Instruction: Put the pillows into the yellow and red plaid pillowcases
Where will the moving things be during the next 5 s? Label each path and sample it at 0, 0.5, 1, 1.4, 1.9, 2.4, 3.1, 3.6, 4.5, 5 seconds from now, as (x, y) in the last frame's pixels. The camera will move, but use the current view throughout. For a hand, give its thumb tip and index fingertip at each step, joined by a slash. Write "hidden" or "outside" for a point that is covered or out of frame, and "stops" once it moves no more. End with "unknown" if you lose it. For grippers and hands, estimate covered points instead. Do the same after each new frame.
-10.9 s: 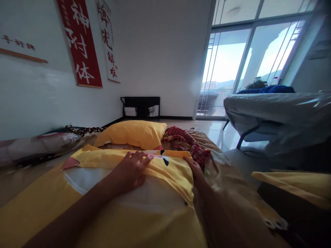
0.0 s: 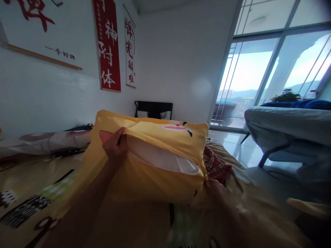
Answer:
yellow rabbit-print pillowcase: (147, 160) (141, 158) (158, 166) (156, 170) (159, 171) (158, 170) (155, 170) stops
white pillow: (158, 157) (173, 185) (185, 193) (169, 176) (169, 174) (181, 171) (152, 165) (152, 170) (155, 165) (156, 167)
right hand: (201, 174)/(204, 182) (211, 169)/(214, 160) (223, 171)/(219, 172) (211, 172)/(212, 175) (213, 172)/(212, 180) (214, 175)/(217, 186) (215, 170)/(216, 178) (217, 175)/(222, 183) (223, 175)/(223, 181) (223, 177)/(222, 183)

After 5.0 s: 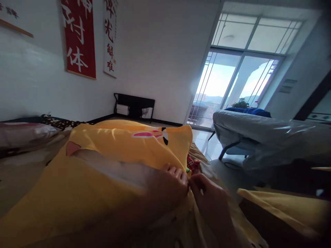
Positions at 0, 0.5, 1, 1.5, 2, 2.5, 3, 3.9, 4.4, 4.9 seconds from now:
yellow rabbit-print pillowcase: (119, 178) (117, 177) (118, 176) (118, 177) (118, 178) (118, 177) (119, 177) (121, 176) (126, 171) (118, 173)
white pillow: (120, 171) (121, 171) (122, 167) (121, 166) (121, 167) (120, 171) (120, 169) (127, 166) (117, 159) (111, 172)
left hand: (186, 181)/(181, 182) (181, 182)/(182, 184) (176, 176)/(179, 179) (179, 172)/(177, 179) (183, 175)/(181, 183) (184, 178)/(184, 184) (182, 177)/(181, 177) (181, 175)/(179, 172) (160, 163)/(162, 168) (164, 181)/(164, 190)
right hand: (190, 179)/(190, 184) (187, 183)/(185, 188) (181, 174)/(178, 176) (185, 174)/(183, 179) (186, 175)/(185, 173) (183, 178)/(187, 182) (185, 175)/(187, 179) (184, 175)/(182, 175) (186, 170)/(184, 171) (176, 179)/(170, 185)

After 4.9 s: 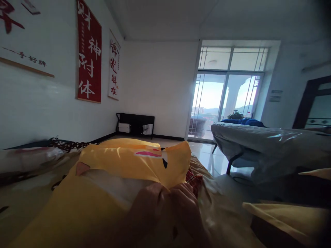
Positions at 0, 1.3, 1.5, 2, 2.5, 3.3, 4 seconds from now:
yellow rabbit-print pillowcase: (124, 187) (131, 194) (129, 197) (131, 200) (134, 202) (133, 208) (136, 206)
white pillow: (118, 186) (94, 213) (90, 219) hidden hidden hidden hidden
left hand: (164, 193)/(165, 202) (137, 226)/(135, 239) (128, 232)/(126, 243) (94, 211)/(89, 224) (66, 201)/(70, 203) (58, 198)/(53, 208) (68, 193)/(70, 190)
right hand: (174, 191)/(170, 197) (148, 227)/(140, 221) (150, 226)/(140, 223) (153, 219)/(145, 216) (151, 213)/(147, 211) (149, 214)/(146, 212) (151, 221)/(144, 219)

